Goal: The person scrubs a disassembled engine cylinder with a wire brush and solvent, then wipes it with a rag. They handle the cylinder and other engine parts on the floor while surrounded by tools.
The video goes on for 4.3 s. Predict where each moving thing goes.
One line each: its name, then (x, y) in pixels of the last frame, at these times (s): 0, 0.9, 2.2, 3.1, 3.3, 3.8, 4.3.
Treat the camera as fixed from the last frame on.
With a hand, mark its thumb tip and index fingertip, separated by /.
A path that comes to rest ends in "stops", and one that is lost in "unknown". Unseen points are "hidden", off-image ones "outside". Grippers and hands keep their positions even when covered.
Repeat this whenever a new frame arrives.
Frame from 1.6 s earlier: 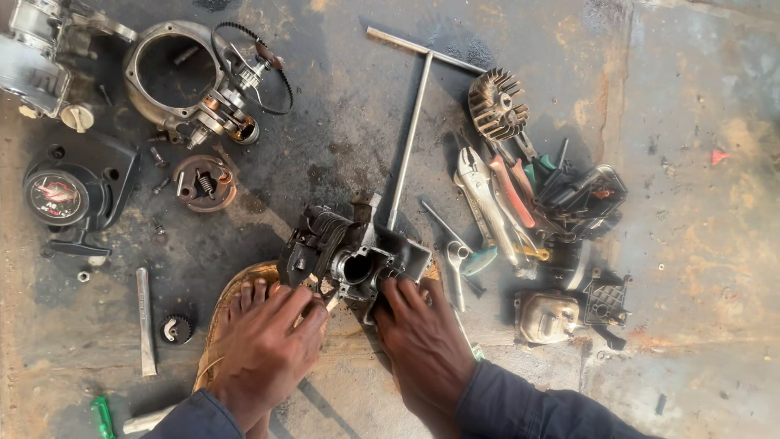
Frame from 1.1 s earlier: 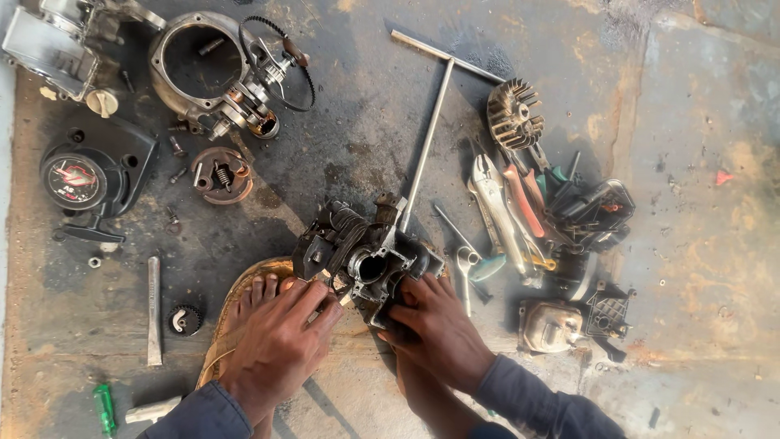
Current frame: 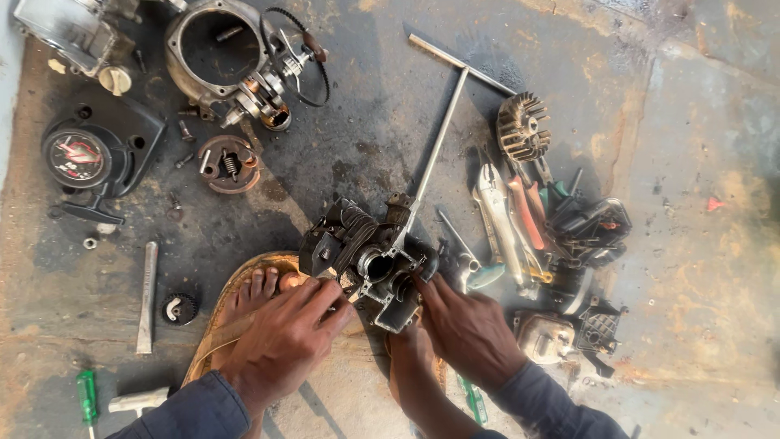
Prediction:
dark metal engine cylinder block: (370, 261) (367, 252) (366, 255) (365, 257) (364, 255) (368, 243) (375, 249)
dark rag: (414, 283) (418, 279) (440, 270) (447, 273) (489, 303) (479, 317) (431, 289)
left hand: (332, 329)/(344, 304) (327, 310)/(339, 283) (326, 315)/(342, 290) (327, 314)/(338, 289) (322, 314)/(331, 290) (311, 269)/(316, 250) (322, 269)/(324, 252)
right hand: (429, 305)/(424, 274) (420, 303)/(410, 279) (413, 275)/(420, 267) (428, 278)/(430, 268) (474, 295)/(476, 284) (468, 311)/(472, 295) (450, 316)/(452, 286)

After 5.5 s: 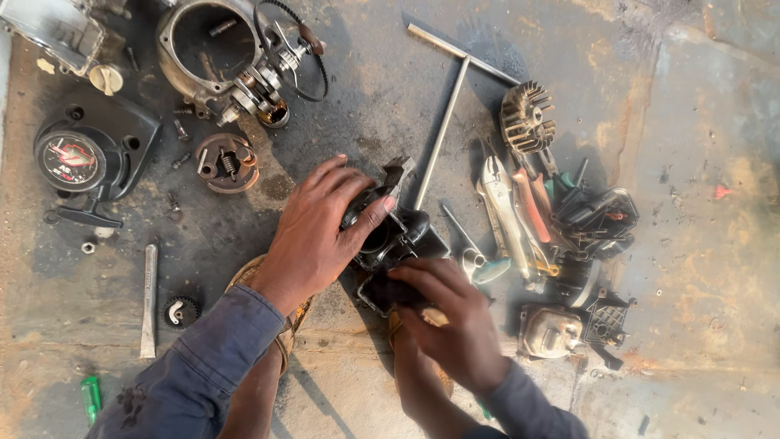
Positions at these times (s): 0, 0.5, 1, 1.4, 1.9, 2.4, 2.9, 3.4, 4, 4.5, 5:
dark metal engine cylinder block: (384, 244) (391, 235) (385, 234) (370, 236) (370, 235) (369, 231) (371, 233) (378, 231) (384, 229) (394, 226) (392, 227)
dark rag: (395, 291) (395, 275) (385, 291) (385, 291) (385, 291) (380, 280) (376, 285) (388, 279) (386, 276) (399, 274) (398, 274)
teal-handled T-shaped driver: (475, 254) (475, 254) (475, 254) (490, 282) (527, 353) (408, 292) (434, 297) (432, 276) (460, 317) (437, 287) (439, 297)
left hand: (388, 209)/(367, 187) (384, 209)/(363, 190) (376, 211)/(356, 192) (366, 209)/(351, 193) (364, 208)/(351, 195) (367, 207)/(352, 191) (369, 206)/(354, 190) (376, 209)/(355, 190) (380, 207)/(358, 191) (391, 208)/(365, 191) (388, 208)/(364, 192)
right hand: (399, 306)/(395, 278) (378, 310)/(385, 278) (476, 269)/(474, 251) (474, 287)/(475, 247) (490, 343)/(482, 347) (428, 288)/(401, 263) (432, 304)/(423, 289) (453, 269)/(439, 272) (461, 322)/(452, 309) (475, 284)/(443, 271) (453, 294)/(432, 292)

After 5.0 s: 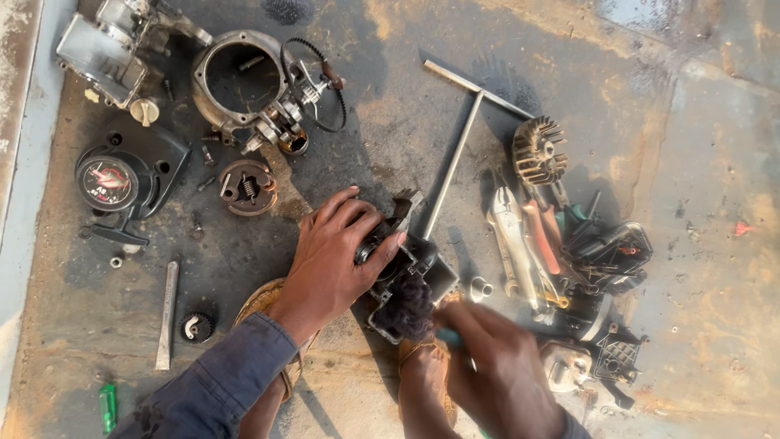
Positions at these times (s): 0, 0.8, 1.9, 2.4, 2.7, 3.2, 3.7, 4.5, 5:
dark metal engine cylinder block: (402, 261) (384, 262) (369, 261) (378, 262) (377, 263) (387, 261) (392, 259) (386, 273) (384, 261)
dark rag: (406, 306) (381, 310) (361, 304) (377, 303) (382, 322) (389, 318) (406, 307) (370, 301) (344, 278)
teal-handled T-shaped driver: (445, 334) (455, 356) (465, 361) (429, 302) (466, 361) (497, 345) (486, 337) stops
left hand: (399, 245)/(377, 224) (382, 242)/(367, 221) (365, 239)/(358, 225) (376, 242)/(363, 226) (376, 242)/(363, 225) (382, 246)/(367, 229) (386, 234)/(375, 226) (373, 224)/(378, 219) (356, 219)/(375, 201)
right hand: (458, 331)/(438, 328) (450, 365)/(444, 354) (441, 360)/(433, 353) (438, 314)/(426, 302) (464, 381)/(453, 368) (507, 338)/(504, 329) (420, 335)/(421, 307) (394, 359)/(369, 324) (356, 317)/(347, 286)

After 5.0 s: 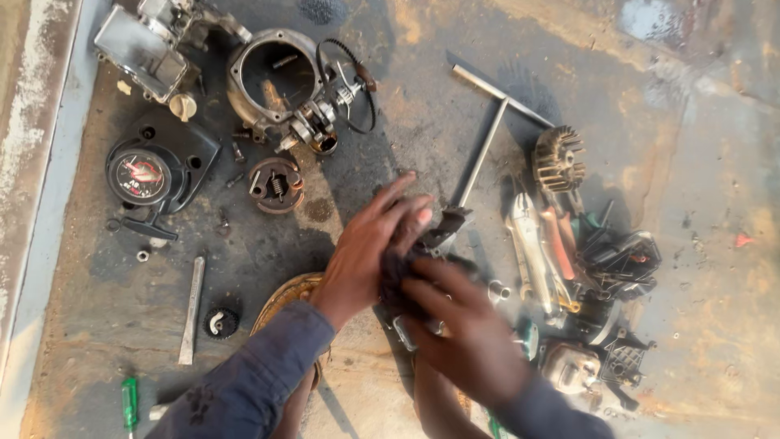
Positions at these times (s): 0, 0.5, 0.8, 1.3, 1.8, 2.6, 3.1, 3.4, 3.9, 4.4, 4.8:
dark metal engine cylinder block: (436, 262) (429, 280) (427, 273) (424, 277) (427, 277) (415, 270) (417, 270) (417, 273) (421, 273) stops
dark rag: (402, 278) (451, 382) (423, 278) (475, 322) (457, 303) (432, 273) (423, 266) (425, 264) (426, 259) (426, 266) (432, 259)
left hand: (417, 222)/(422, 202) (426, 220)/(421, 207) (426, 214)/(417, 208) (420, 212)/(418, 210) (425, 210)/(421, 221) (423, 214)/(417, 214) (419, 214)/(416, 222) (422, 217)/(417, 220) (420, 219)/(414, 224) (423, 225)/(419, 226) (427, 220)/(417, 214)
right hand: (414, 317)/(408, 287) (461, 402)/(441, 383) (455, 337)/(433, 295) (489, 355)/(488, 333) (482, 396)/(481, 365) (429, 314)/(423, 279) (458, 317)/(419, 287) (454, 305)/(417, 275) (449, 297)/(423, 276) (476, 301)/(426, 277) (448, 303)/(419, 280)

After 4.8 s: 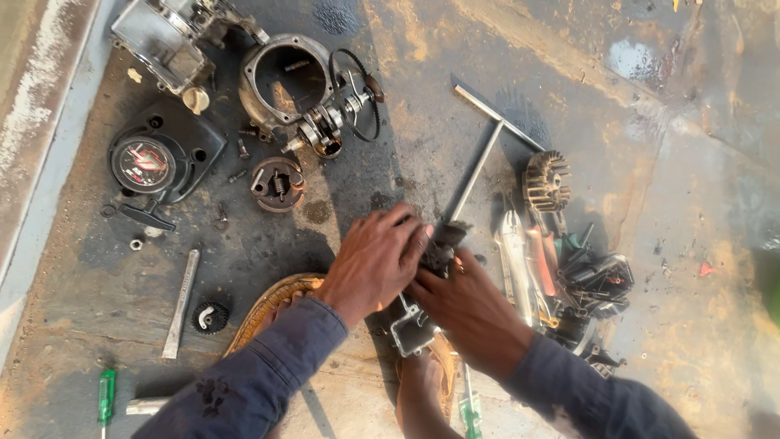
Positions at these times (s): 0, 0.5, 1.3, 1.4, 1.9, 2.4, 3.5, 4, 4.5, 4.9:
dark metal engine cylinder block: (422, 280) (412, 280) (429, 282) (433, 285) (426, 277) (426, 289) (447, 283) (456, 275) (465, 268) (472, 262)
dark rag: (429, 268) (488, 295) (425, 277) (424, 276) (421, 269) (416, 253) (414, 245) (476, 246) (534, 247) (577, 247)
left hand: (428, 231)/(418, 225) (419, 235)/(414, 231) (425, 232)/(418, 235) (426, 232)/(419, 236) (422, 223)/(415, 241) (409, 214)/(420, 212) (394, 214)/(414, 212) (407, 215)/(437, 179) unknown
right hand: (441, 311)/(415, 288) (531, 333)/(528, 307) (447, 320)/(417, 292) (446, 319)/(409, 284) (429, 308)/(412, 289) (410, 295)/(401, 257) (407, 268)/(393, 247) (413, 271)/(390, 198) (424, 212)/(439, 159) (547, 244)/(568, 224)

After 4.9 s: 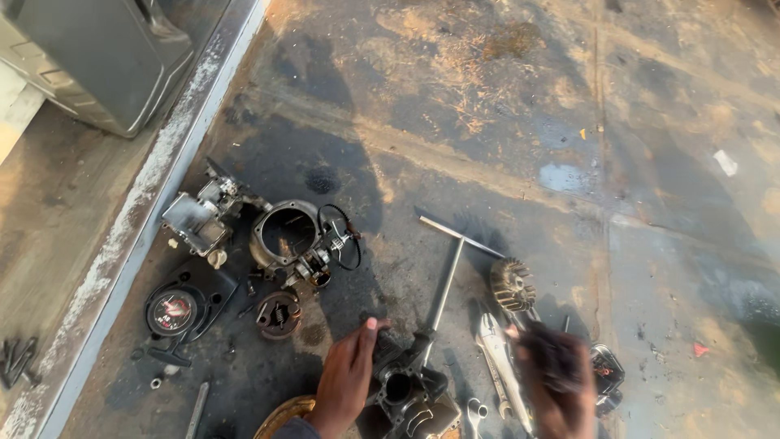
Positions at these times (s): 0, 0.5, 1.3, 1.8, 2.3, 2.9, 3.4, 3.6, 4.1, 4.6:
dark metal engine cylinder block: (405, 388) (396, 393) (382, 382) stops
dark rag: (551, 356) (501, 430) (401, 335) (519, 311) (377, 397) (352, 379) (321, 381) (303, 421) (300, 429) hidden
left hand: (371, 321)/(385, 323) (370, 325)/(387, 328) (350, 316)/(394, 337) (296, 327)/(390, 323) (269, 331)/(369, 305) (233, 331)/(346, 284) (167, 347)/(300, 274) (154, 348)/(276, 276) (171, 359)/(282, 281) (210, 350)/(301, 290)
right hand: (523, 355)/(538, 333) (494, 427)/(491, 404) (407, 350)/(392, 319) (497, 320)/(486, 302) (376, 417)/(372, 398) (365, 400)/(368, 381) (334, 419)/(340, 396) outside/(301, 438) outside/(303, 438) outside

